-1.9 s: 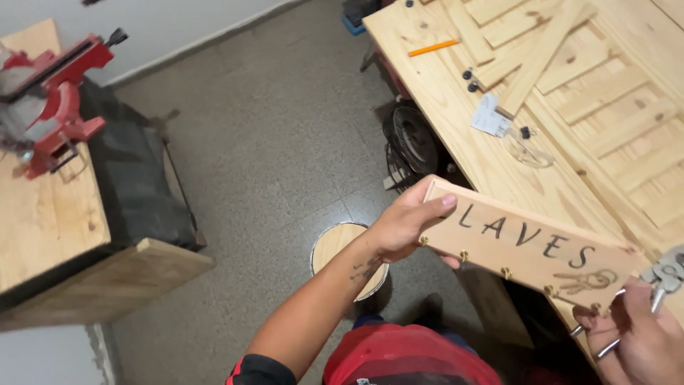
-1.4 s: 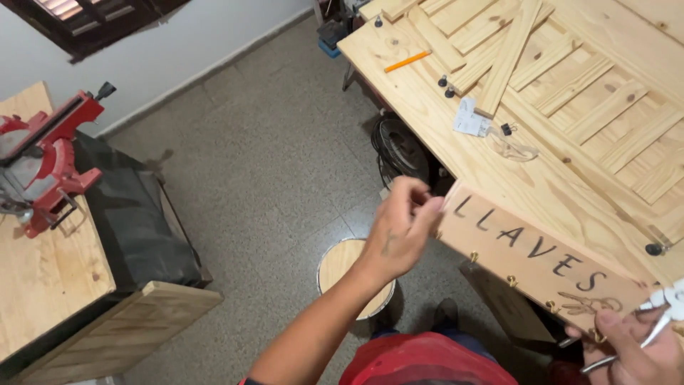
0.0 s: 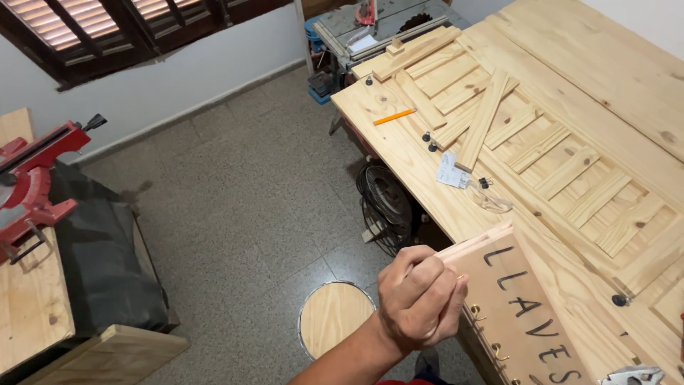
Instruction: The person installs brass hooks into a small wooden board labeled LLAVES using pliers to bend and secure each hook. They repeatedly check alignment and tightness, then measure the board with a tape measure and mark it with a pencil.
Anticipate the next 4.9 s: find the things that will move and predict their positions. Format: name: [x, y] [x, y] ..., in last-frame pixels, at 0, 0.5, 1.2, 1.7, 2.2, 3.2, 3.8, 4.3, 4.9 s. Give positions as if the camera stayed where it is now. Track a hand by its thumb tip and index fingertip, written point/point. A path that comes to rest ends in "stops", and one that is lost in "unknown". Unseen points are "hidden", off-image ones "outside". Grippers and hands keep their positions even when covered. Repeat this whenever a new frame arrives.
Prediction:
wooden LLAVES key holder board: [518, 315] [524, 314] [526, 312] [532, 301] [513, 294] [509, 296] [476, 315] [588, 323] [503, 290]
silver steel pliers: [637, 378] [630, 382] outside [642, 365] [618, 352] [604, 348] [543, 378] [557, 368] [594, 350]
left hand: [462, 276]/[455, 276] [473, 269]/[461, 266] [474, 264]/[465, 260] [453, 273]/[453, 267] [437, 273]/[436, 256] [437, 281]/[437, 261] [476, 365]/[461, 335] [598, 358]/[600, 294] [493, 283]/[520, 274]
right hand: [632, 344]/[622, 339] [652, 369]/[634, 358] [621, 366]/[587, 349] [592, 366]/[609, 353] [575, 355]/[588, 335] [572, 348]/[567, 325] [537, 376]/[527, 356] [559, 364]/[549, 361] [608, 369]/[624, 347]

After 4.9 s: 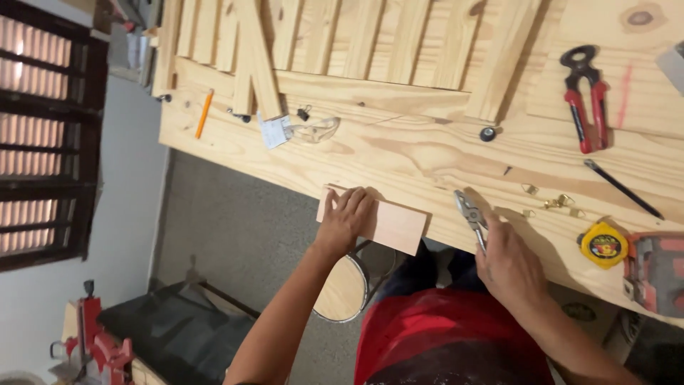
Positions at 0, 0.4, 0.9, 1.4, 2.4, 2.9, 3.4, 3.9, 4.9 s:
yellow tape measure: [604, 245] [604, 245] [604, 245] [604, 245] [604, 245] [584, 240] [442, 259] [449, 231] [445, 219]
small brass triangle hanger: [529, 189] [529, 189] [529, 189] [529, 189] [440, 217] [415, 157] stops
left hand: [356, 222]/[371, 198] [361, 215]/[381, 188] [379, 246]/[393, 213] [394, 259]/[401, 236] [432, 218]/[437, 216] [406, 159]/[409, 162] [431, 246]/[435, 240] [318, 186]/[322, 186] [326, 179]/[326, 179]
right hand: [478, 246]/[487, 209] [470, 228]/[479, 204] [468, 220]/[477, 206] [535, 197]/[537, 188] [454, 240]/[459, 228] [592, 255]/[599, 225] [445, 275]/[432, 245] [423, 239]/[429, 221] [434, 221]/[444, 220]

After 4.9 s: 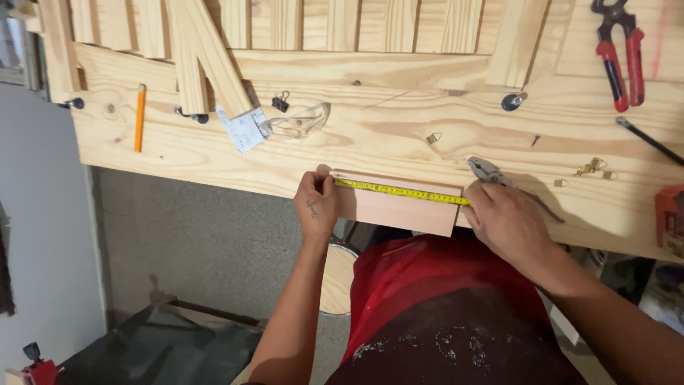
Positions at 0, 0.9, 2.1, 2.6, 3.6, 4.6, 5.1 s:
yellow tape measure: [476, 203] [472, 198] [477, 189] stops
black pencil: [652, 141] [652, 141] [653, 138] [426, 226] [452, 238] [451, 216] [479, 213]
right hand: [467, 208]/[479, 206] [469, 216]/[478, 179] [655, 163]/[651, 147] [433, 243]/[427, 238] [449, 238]/[445, 241] [435, 218]/[433, 223] [463, 201]/[464, 208]

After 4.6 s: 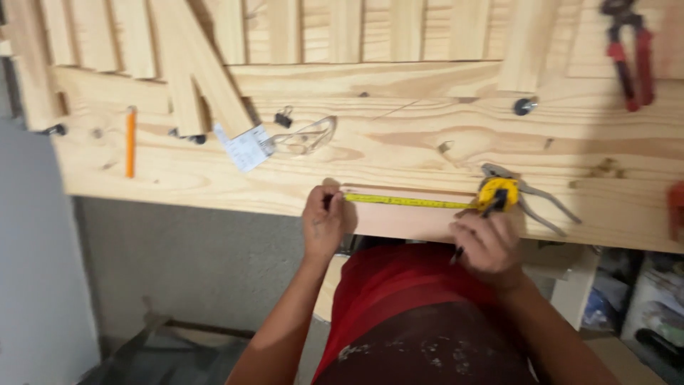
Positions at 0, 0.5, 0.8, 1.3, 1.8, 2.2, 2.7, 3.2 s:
black pencil: [478, 227] [507, 222] [504, 213] [504, 213] [505, 211] [505, 211] [508, 217] [480, 195]
right hand: [459, 228]/[456, 233] [486, 209]/[488, 216] [485, 210]/[485, 208] [484, 210]/[486, 206] [487, 213]/[485, 203] [488, 213]/[484, 204] [492, 219]/[488, 210] [459, 195]/[475, 194]

